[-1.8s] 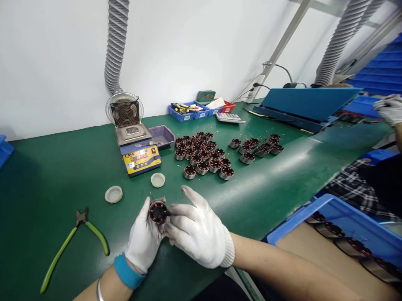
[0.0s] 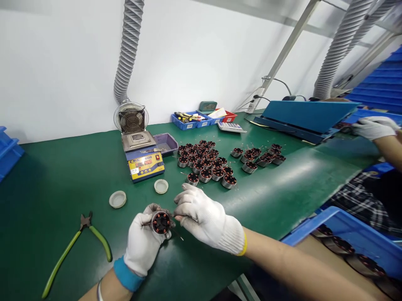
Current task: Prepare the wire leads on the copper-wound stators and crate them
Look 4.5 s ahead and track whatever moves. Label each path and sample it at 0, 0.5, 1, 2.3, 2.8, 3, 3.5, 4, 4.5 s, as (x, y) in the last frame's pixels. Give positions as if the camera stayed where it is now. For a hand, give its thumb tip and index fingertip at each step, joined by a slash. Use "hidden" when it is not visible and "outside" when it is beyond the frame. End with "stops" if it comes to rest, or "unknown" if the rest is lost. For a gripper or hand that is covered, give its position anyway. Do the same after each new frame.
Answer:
copper-wound stator: (161, 222) (170, 249) (167, 236) (160, 215) (162, 228) (168, 235) (161, 208) (178, 211) (180, 234)
right hand: (180, 215)/(177, 217) (175, 233)/(176, 236) (177, 225)/(179, 231) (171, 208)/(170, 209) (172, 217)/(171, 222) (168, 221)/(169, 226) (192, 210)/(189, 205) (180, 222)/(169, 201) (190, 228)/(172, 227)

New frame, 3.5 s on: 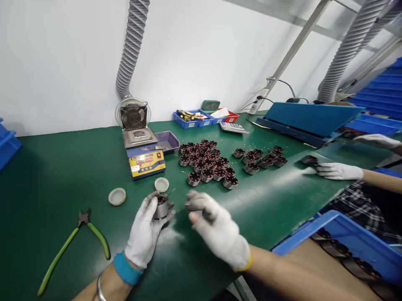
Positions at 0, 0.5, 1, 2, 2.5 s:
copper-wound stator: (161, 207) (179, 210) (180, 233) (171, 169) (167, 174)
left hand: (157, 197)/(159, 194) (161, 211)/(157, 192) (169, 218)/(167, 221) (177, 221)/(173, 229) (177, 221)/(175, 229)
right hand: (193, 209)/(190, 204) (180, 221)/(169, 200) (192, 228)/(172, 226) (168, 172)/(167, 165) (171, 180)/(164, 166)

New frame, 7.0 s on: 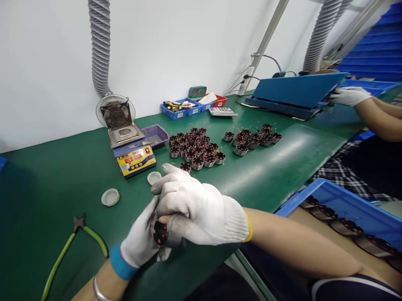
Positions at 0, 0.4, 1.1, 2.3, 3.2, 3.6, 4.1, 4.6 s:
copper-wound stator: (163, 233) (159, 225) (159, 208) (165, 244) (162, 213) (163, 216) (163, 238) (165, 222)
right hand: (161, 216)/(160, 218) (159, 207)/(158, 211) (181, 190)/(179, 187) (162, 236)/(166, 233) (181, 191)/(181, 188) (174, 201)/(171, 205) (165, 220)/(164, 226) (163, 214)/(166, 214)

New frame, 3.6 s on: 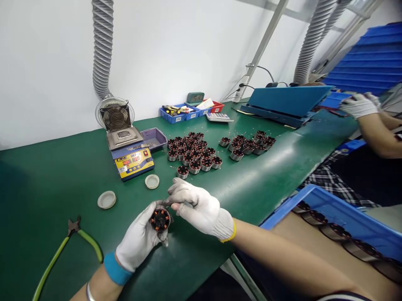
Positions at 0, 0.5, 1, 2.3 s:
copper-wound stator: (160, 220) (158, 243) (159, 227) (169, 226)
left hand: (158, 203)/(165, 208) (152, 198)/(157, 213) (152, 200)/(163, 216) (155, 205)/(152, 208)
right hand: (173, 205)/(170, 208) (164, 223)/(163, 229) (163, 217)/(165, 217) (176, 241)/(166, 213)

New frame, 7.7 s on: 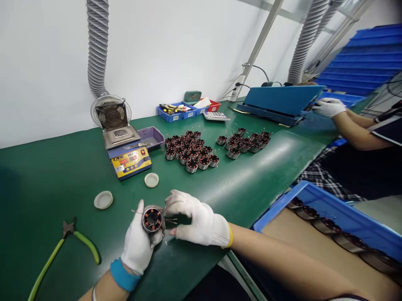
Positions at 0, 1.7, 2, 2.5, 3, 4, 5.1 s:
copper-wound stator: (153, 220) (154, 233) (155, 220) (163, 233) (158, 237) (150, 207) (155, 225)
left hand: (143, 200)/(158, 213) (157, 202)/(166, 222) (155, 203)/(164, 207) (167, 210)/(168, 238) (162, 209)/(167, 227) (142, 196)/(150, 202) unknown
right hand: (171, 233)/(167, 213) (161, 221)/(164, 231) (187, 184)/(194, 192) (164, 217)/(164, 219) (164, 237)/(164, 237) (172, 217)/(170, 207) (154, 209)/(155, 213)

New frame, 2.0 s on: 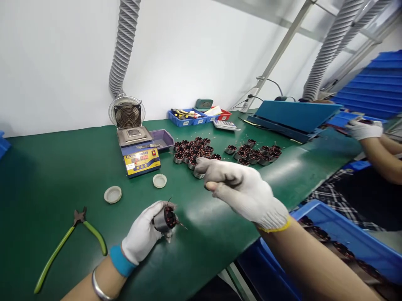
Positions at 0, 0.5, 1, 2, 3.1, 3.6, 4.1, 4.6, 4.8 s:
copper-wound stator: (165, 219) (172, 232) (169, 235) (159, 206) (169, 223) (161, 203) (178, 207) (172, 176) (171, 174)
left hand: (166, 202)/(174, 208) (177, 211)/(176, 239) (171, 209)/(176, 227) (152, 195)/(160, 201) unknown
right hand: (202, 186)/(209, 195) (175, 217)/(175, 219) (178, 234)/(177, 235) (182, 218)/(181, 208) (168, 207)/(169, 211) (176, 209)/(176, 195) (181, 217)/(174, 195) (169, 185)/(167, 172) (169, 183)/(167, 170)

